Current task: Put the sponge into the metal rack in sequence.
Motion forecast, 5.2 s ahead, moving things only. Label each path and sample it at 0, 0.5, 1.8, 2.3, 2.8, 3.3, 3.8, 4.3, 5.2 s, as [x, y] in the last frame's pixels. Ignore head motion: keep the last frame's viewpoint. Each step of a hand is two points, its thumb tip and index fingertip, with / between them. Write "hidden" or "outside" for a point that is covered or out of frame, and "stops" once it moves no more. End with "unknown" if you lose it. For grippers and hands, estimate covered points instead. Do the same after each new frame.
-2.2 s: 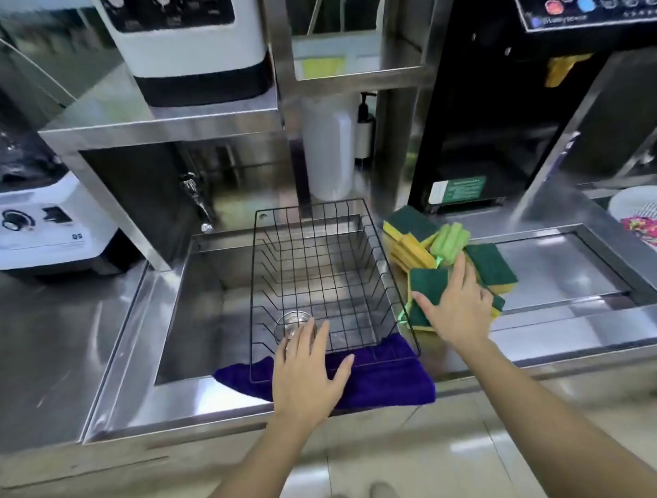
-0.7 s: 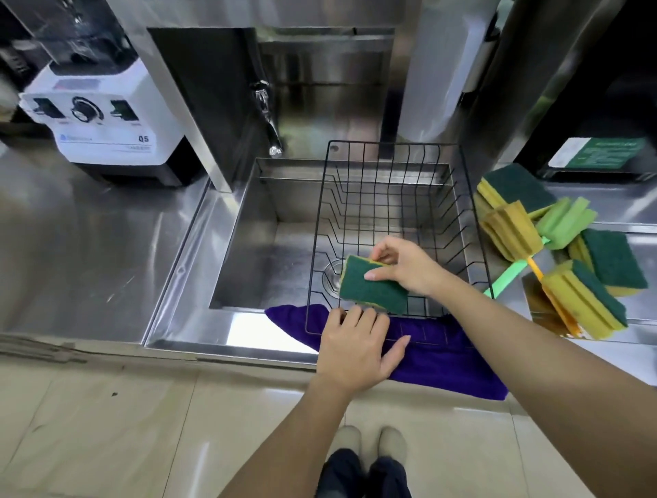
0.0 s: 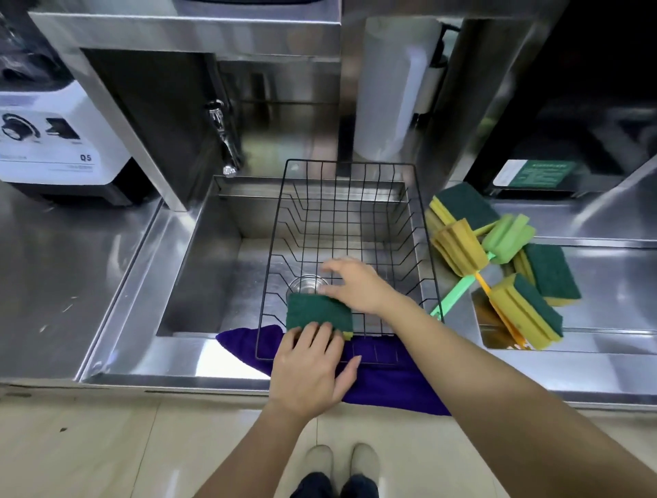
green and yellow sponge: [527, 309] [527, 309] [355, 256] [324, 271] stops
green and yellow sponge: [549, 273] [549, 273] [549, 273] [549, 273] [549, 273] [549, 273] [545, 274] [560, 274] [416, 195]
left hand: [352, 349]/[332, 336] [385, 351]/[359, 345] [351, 331]/[325, 333] [353, 333]/[326, 335] [350, 336]/[326, 335] [397, 338]/[364, 330] [432, 346]/[402, 337] [434, 345]/[404, 332] [348, 316]/[325, 307]
right hand: [318, 286]/[316, 269] [504, 247]/[507, 241] [356, 248]/[372, 240] [333, 262]/[347, 257] [332, 267]/[345, 249] [446, 241]/[449, 226] [543, 289]/[578, 302] [560, 283]/[579, 288] [436, 201]/[451, 195]

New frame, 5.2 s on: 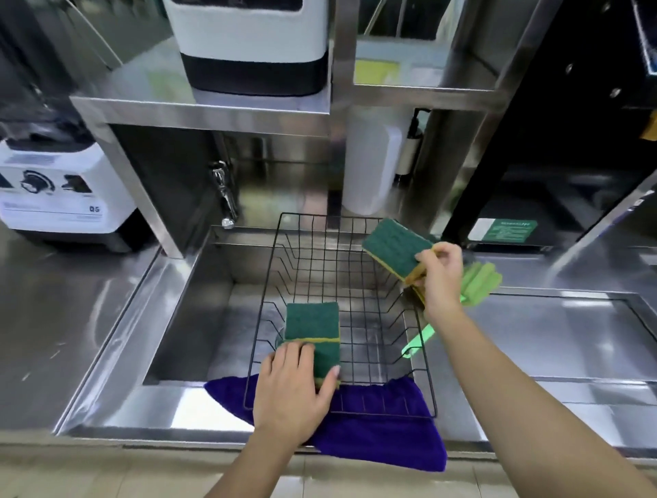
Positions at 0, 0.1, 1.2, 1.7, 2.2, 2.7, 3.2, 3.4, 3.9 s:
green and yellow sponge: [397, 249] [365, 258] [317, 286] stops
dark green and yellow sponge: [443, 258] [443, 258] [443, 258] [435, 253] [428, 248] [386, 223] [343, 235] [343, 232] [327, 252]
left hand: [336, 364]/[314, 354] [334, 362]/[313, 352] [333, 367]/[316, 358] [362, 373]/[339, 371] [366, 373]/[344, 371] [366, 371]/[345, 370] [365, 371]/[344, 366] stops
right hand: [417, 254]/[429, 249] [387, 258]/[397, 253] [338, 284]/[345, 285] [415, 239]/[418, 233] [416, 262]/[446, 246] [387, 226]/[400, 203] [350, 230]/[355, 231] [350, 224]/[357, 233] [335, 245]/[346, 250]

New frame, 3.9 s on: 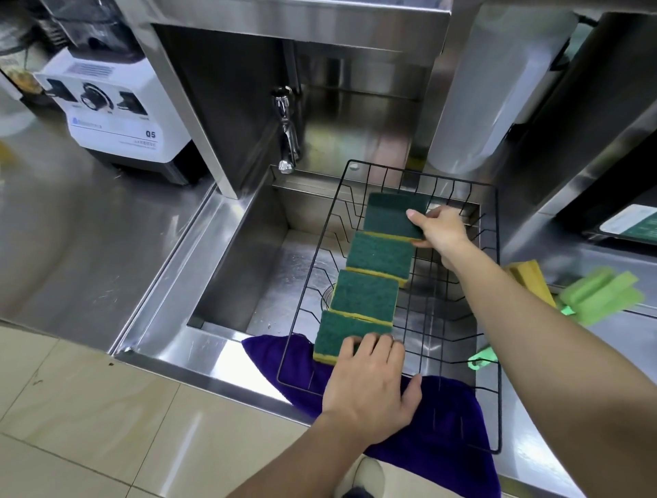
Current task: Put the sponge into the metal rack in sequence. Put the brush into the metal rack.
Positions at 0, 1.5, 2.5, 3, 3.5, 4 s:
dark green and yellow sponge: [395, 217] [381, 220] stops
yellow sponge brush with orange handle: hidden [556, 342] [427, 296] [419, 295] stops
green sponge brush: [563, 313] [563, 313] [563, 313] [563, 313] [563, 313] [611, 393]
right hand: [406, 210]/[419, 218] [519, 324]/[557, 302] [427, 265]/[445, 267] [413, 295]/[431, 279] [564, 310]/[580, 323] [560, 349]/[573, 338]

